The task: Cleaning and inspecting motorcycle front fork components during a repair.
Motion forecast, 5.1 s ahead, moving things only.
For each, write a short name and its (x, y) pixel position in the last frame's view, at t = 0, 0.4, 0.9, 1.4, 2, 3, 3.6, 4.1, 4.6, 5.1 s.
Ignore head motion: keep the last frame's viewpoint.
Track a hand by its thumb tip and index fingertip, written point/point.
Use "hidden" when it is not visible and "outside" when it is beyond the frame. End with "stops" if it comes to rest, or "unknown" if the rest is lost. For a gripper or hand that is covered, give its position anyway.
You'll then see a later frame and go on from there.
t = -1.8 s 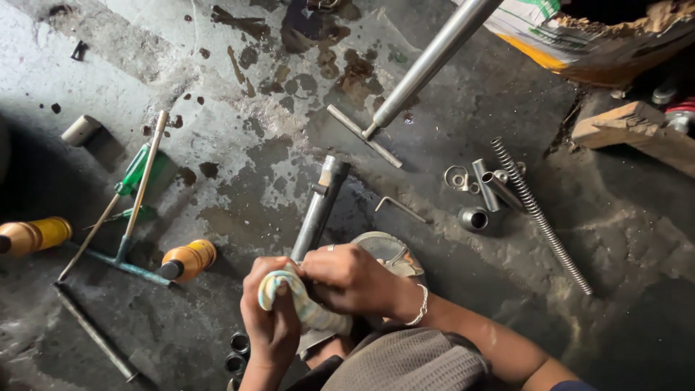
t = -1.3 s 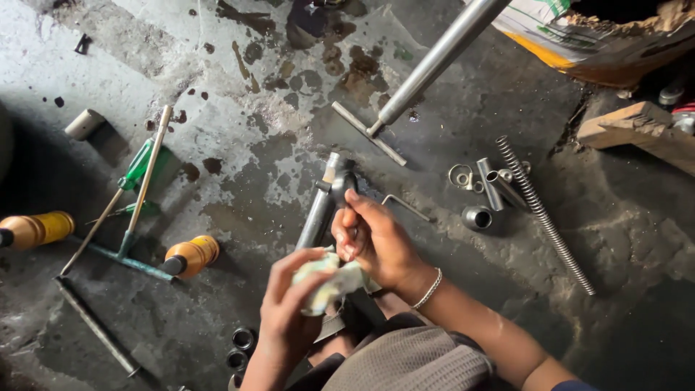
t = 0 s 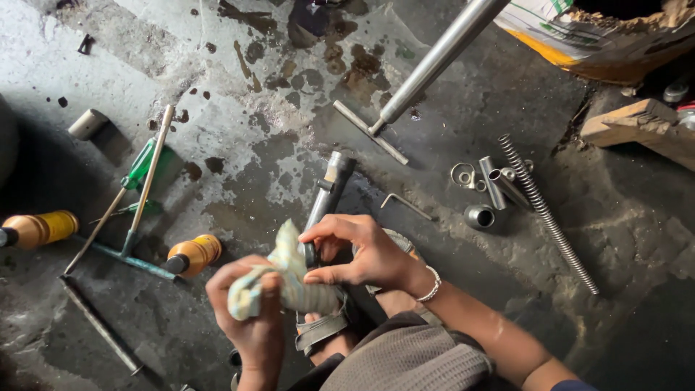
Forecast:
striped cloth rag: (282, 277) (318, 283) (304, 274) (320, 278) (343, 273) outside outside outside outside outside
black fork seal ring: (313, 250) (360, 180) (479, 143) (471, 150) stops
blue T-handle wrench: (143, 200) (143, 200) (143, 200) (143, 200) (143, 200) (58, 273) outside outside outside outside
left hand: (280, 273)/(253, 268) (312, 282)/(292, 272) (294, 276)/(278, 270) (321, 285)/(323, 252) (370, 291)/(350, 261) outside outside outside outside outside
right hand: (309, 285)/(301, 245) (351, 195)/(362, 165) (472, 155)/(477, 133) (308, 333)/(305, 328) (396, 296)/(392, 292) (92, 241)/(81, 242) (21, 300)/(20, 287) (17, 333)/(24, 319) outside/(10, 300) outside

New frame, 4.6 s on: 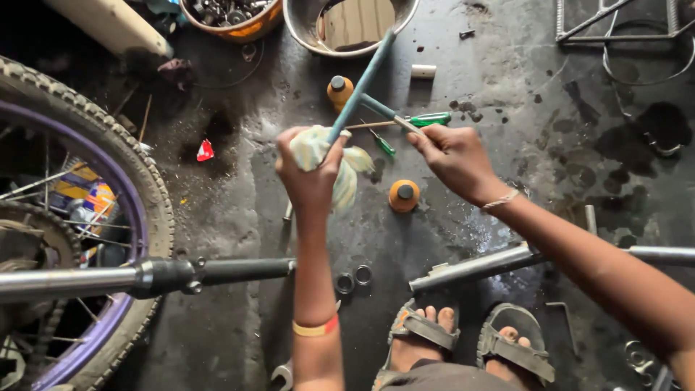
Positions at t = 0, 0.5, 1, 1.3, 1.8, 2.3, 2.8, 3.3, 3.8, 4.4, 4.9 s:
striped cloth rag: (328, 161) (401, 92) (665, 311) (548, 364) (545, 298) (535, 286) (554, 266) (594, 327) (599, 351) (565, 327) (494, 234)
blue T-handle wrench: (400, 119) (441, 53) outside outside outside outside outside stops
L-shaped Allen key: (644, 353) (644, 353) (644, 353) (644, 353) (644, 353) (644, 353) (593, 321) (630, 323) (680, 325) hidden hidden
left hand: (348, 144)/(320, 136) (426, 107)/(407, 89) (659, 307)/(673, 238) (534, 363)/(575, 356) (537, 306)/(563, 284) (536, 303)/(552, 280) (565, 287)/(556, 251) (590, 336)/(617, 307) (603, 360)/(604, 332) (558, 362)/(565, 325) (459, 288)/(459, 263)
right hand: (412, 137)/(415, 139) (451, 116)/(441, 116) outside outside outside outside (587, 339)/(594, 323) (602, 342)/(587, 318) (638, 340)/(630, 332) (571, 357)/(567, 326) (497, 283)/(496, 253)

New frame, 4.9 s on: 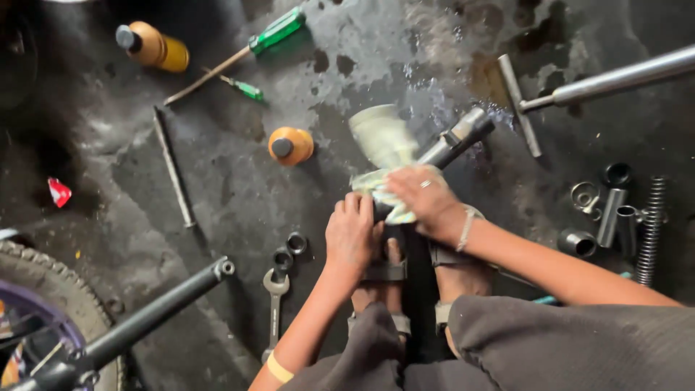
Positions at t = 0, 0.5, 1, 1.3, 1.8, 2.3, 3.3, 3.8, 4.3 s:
striped cloth rag: (386, 157) (528, 156) (414, 165) (397, 253) (437, 317) (486, 223) (297, 273) (553, 233) hidden
black fork outer tube: (429, 161) (403, 180) (402, 193) (411, 153) (368, 146) (352, 128) outside outside (353, 125)
left hand: (380, 227)/(367, 203) (397, 227)/(388, 224) (397, 268)/(412, 247) (398, 257)/(421, 229) (380, 230)/(388, 194) (433, 245)/(402, 198) unknown
right hand: (411, 207)/(392, 181) (537, 182)/(551, 153) (438, 202)/(430, 200) (425, 278)/(421, 256) (450, 320)/(449, 314) (467, 264)/(463, 213) (289, 359)/(263, 278) (509, 329)/(565, 206) unknown

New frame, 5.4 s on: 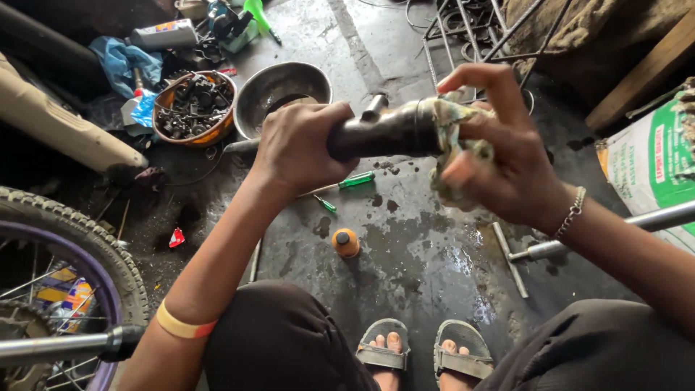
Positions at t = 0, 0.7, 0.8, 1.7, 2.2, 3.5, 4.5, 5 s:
striped cloth rag: (458, 147) (445, 250) (454, 238) (442, 122) (428, 145) (449, 156) (509, 163) (453, 216)
black fork outer tube: (342, 139) (299, 141) (307, 137) (333, 138) (333, 156) (370, 156) (366, 230) (375, 251)
left hand: (353, 154)/(347, 133) (333, 139)/(308, 115) (334, 147)/(306, 113) (342, 151)/(334, 126) (347, 167)/(347, 141) (397, 167)/(381, 102) (383, 271)/(424, 196) (393, 284)/(415, 246)
right hand: (433, 171)/(436, 133) (430, 220)/(425, 227) (451, 238)/(434, 218) (449, 123)/(454, 86) (417, 180)/(433, 149) (431, 131)/(440, 130) (559, 171)/(603, 140) (465, 250)/(437, 220)

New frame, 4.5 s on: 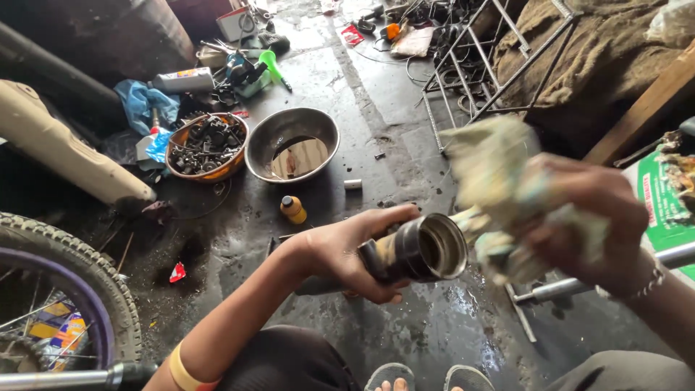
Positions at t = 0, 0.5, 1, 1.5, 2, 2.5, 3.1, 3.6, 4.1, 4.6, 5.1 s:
striped cloth rag: (510, 195) (460, 245) (479, 223) (477, 205) (472, 274) (521, 263) (551, 351) outside outside outside outside
black fork outer tube: (375, 258) (381, 281) (371, 228) (382, 257) (316, 239) (355, 228) (551, 251) outside outside outside outside
left hand: (392, 299)/(429, 226) (400, 313)/(421, 275) (396, 242)/(390, 195) (403, 282)/(409, 230) (379, 244)/(392, 211) (395, 225)/(382, 185) (544, 262)/(507, 179) (468, 269)/(464, 258) (486, 304)/(483, 294) (476, 323)/(474, 311) (456, 327)/(456, 315)
right hand: (557, 204)/(596, 176) (472, 279)/(445, 248) (469, 218)/(477, 206) (484, 262)/(472, 230) (456, 255)/(444, 225) (522, 229)/(494, 220) (527, 337)/(526, 295) outside outside outside outside

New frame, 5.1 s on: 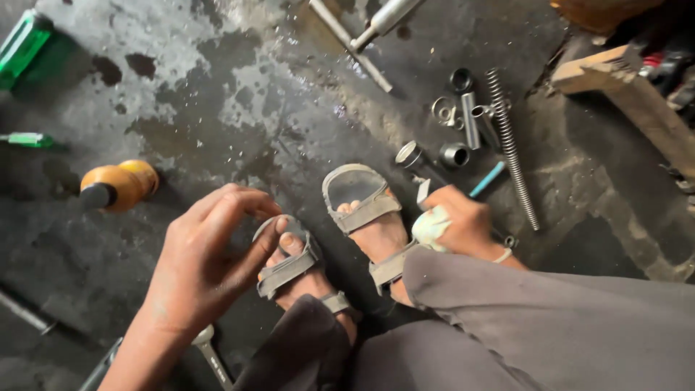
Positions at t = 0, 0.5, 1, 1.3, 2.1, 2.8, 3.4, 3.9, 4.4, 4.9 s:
striped cloth rag: (431, 228) (379, 207) (310, 179) (276, 177) outside (125, 168) (237, 112) (69, 130) (207, 142) (545, 136)
large green-handled screwdriver: (16, 60) (16, 60) (16, 60) (23, 118) outside (234, 193) (267, 174) (172, 143) (176, 169) (504, 139)
left hand: (278, 224)/(266, 209) (230, 277)/(211, 266) (26, 161)/(8, 150) (41, 75)/(27, 62) outside (209, 274)/(207, 265) (236, 262)/(231, 266) (130, 163)/(33, 141) (89, 200)/(120, 167) (284, 134)/(249, 80)
right hand: (430, 215)/(427, 203) (358, 214)/(360, 205) (273, 168)/(268, 161) (235, 190)/(254, 187) outside unknown

